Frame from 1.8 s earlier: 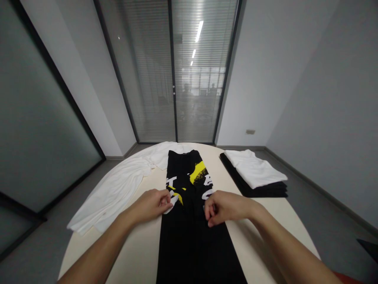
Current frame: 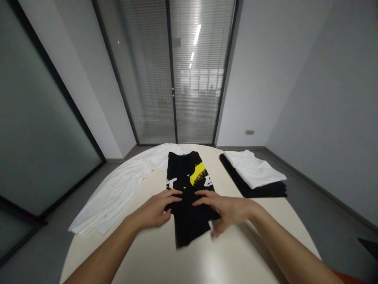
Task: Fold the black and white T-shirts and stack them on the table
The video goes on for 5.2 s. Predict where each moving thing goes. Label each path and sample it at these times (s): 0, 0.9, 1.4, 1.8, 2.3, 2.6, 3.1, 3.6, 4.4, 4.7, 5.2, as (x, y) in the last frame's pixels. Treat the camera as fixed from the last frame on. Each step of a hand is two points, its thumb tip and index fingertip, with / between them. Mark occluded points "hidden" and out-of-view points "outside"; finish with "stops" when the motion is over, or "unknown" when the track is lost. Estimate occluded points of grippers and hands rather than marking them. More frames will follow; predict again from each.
black T-shirt with yellow and white print: (190, 196) (192, 210) (190, 195) (190, 194) (188, 190) (188, 190) (190, 216) (191, 224) stops
left hand: (168, 210)/(184, 201) (178, 241)/(171, 234) (174, 193)/(172, 196) (171, 190)/(174, 188) (168, 188)/(165, 177) (179, 229)/(180, 212) (177, 279)/(176, 267) (170, 190)/(169, 194) (173, 188)/(169, 179) (173, 192)/(169, 186) (173, 202)/(176, 192)
right hand: (214, 231)/(192, 205) (213, 237)/(207, 234) (201, 183)/(196, 187) (201, 186)/(198, 180) (199, 209)/(197, 200) (200, 218)/(197, 212) outside/(205, 267) (206, 193)/(215, 197) (205, 190)/(207, 181) (202, 196)/(212, 189) (211, 203)/(212, 196)

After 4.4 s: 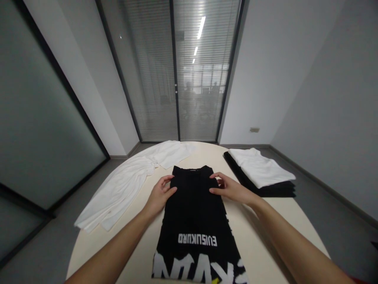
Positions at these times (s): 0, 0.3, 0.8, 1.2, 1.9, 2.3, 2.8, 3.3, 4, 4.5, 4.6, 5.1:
black T-shirt with yellow and white print: (196, 222) (197, 222) (196, 222) (197, 222) (197, 220) (197, 219) (196, 211) (195, 207) stops
left hand: (178, 186)/(173, 177) (177, 190)/(173, 184) (177, 200)/(180, 190) (178, 221)/(187, 199) (177, 185)/(177, 181) (176, 186)/(176, 183) (176, 175)/(174, 169) (174, 178)/(176, 171) (175, 178)/(175, 167) (184, 188)/(185, 178) (185, 189)/(187, 179) (185, 191)/(189, 182)
right hand: (210, 189)/(212, 179) (207, 195)/(217, 188) (216, 202)/(217, 196) (211, 193)/(204, 180) (208, 180)/(210, 170) (210, 183)/(208, 174) (210, 171)/(210, 162) (210, 168)/(211, 161) (209, 183)/(205, 177) (193, 234)/(187, 200) (194, 235)/(187, 201) outside/(160, 256)

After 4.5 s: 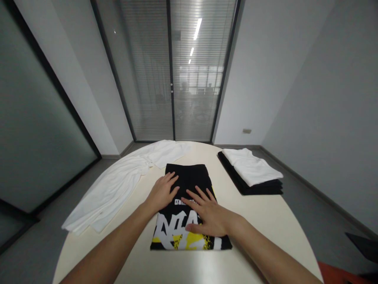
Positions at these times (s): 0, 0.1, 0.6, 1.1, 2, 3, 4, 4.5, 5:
black T-shirt with yellow and white print: (189, 205) (189, 205) (189, 205) (190, 206) (189, 206) (189, 207) (189, 195) (188, 206) (187, 205)
left hand: (178, 187)/(180, 177) (179, 189)/(182, 178) (179, 190)/(183, 181) (175, 186)/(176, 177) (172, 180)/(171, 173) (170, 172)/(170, 164) (171, 171)/(171, 164) (158, 214)/(164, 208) (154, 214)/(162, 211)
right hand: (187, 232)/(181, 199) (188, 233)/(181, 200) outside/(153, 255) (194, 211)/(190, 189) (201, 181)/(203, 172) (202, 167)/(202, 165) (210, 168)/(208, 160) (220, 218)/(210, 212) (222, 223)/(211, 218)

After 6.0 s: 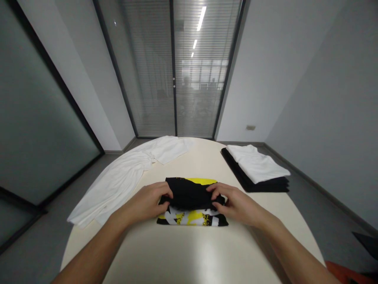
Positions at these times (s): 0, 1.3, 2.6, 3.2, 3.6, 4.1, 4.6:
black T-shirt with yellow and white print: (192, 201) (191, 201) (196, 211) (204, 206) stops
left hand: (164, 203)/(171, 201) (182, 211)/(188, 188) (179, 201)/(169, 207) (183, 201)/(184, 187) (186, 219)/(193, 192) (189, 201)/(189, 180) (189, 229)/(195, 188)
right hand: (218, 205)/(214, 203) (202, 231)/(191, 194) (225, 186)/(229, 191) (214, 180)/(217, 184) (200, 202)/(199, 181) (199, 209)/(200, 182) (203, 211)/(202, 182)

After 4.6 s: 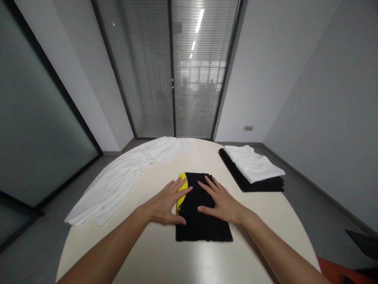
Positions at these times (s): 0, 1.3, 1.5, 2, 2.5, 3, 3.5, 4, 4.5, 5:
black T-shirt with yellow and white print: (201, 207) (218, 187) (232, 177) (252, 151) (254, 160) stops
white T-shirt: (119, 176) (119, 176) (119, 176) (119, 176) (119, 176) (119, 176) (118, 178) (124, 190) (139, 190) (155, 189)
left hand: (186, 228)/(193, 188) (184, 205)/(185, 183) (183, 206)/(185, 183) (183, 206)/(185, 182) (183, 201)/(184, 183) (152, 178)/(147, 172) (147, 177)/(147, 172) (171, 193)/(172, 186) (173, 190)/(170, 184) (150, 173)/(144, 162)
right hand: (199, 210)/(199, 183) (221, 165)/(222, 163) (225, 154)/(227, 151) (252, 135)/(256, 133) (238, 150)/(240, 147) (218, 155)/(217, 156) (210, 176)/(207, 176) (208, 177)/(205, 176) (186, 196)/(177, 191) (191, 187)/(188, 188)

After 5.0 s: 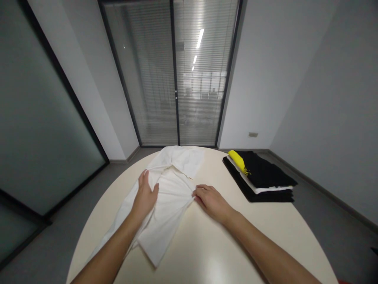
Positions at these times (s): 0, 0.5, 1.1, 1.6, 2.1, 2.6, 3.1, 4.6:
white T-shirt: (161, 199) (173, 203) (178, 207) (181, 219) (191, 229) (188, 225) (181, 217) (178, 193)
left hand: (155, 182)/(150, 171) (122, 176)/(119, 175) (164, 194)/(168, 190) (159, 185)/(159, 187) (128, 170)/(126, 166) (164, 183)/(156, 175) (150, 180)/(143, 176) (160, 160)/(153, 160)
right hand: (196, 197)/(193, 198) (226, 189)/(225, 191) (206, 221)/(198, 201) (230, 266)/(205, 200) (237, 262)/(226, 223) (202, 195)/(204, 184) (191, 183)/(201, 178) (192, 163)/(198, 158)

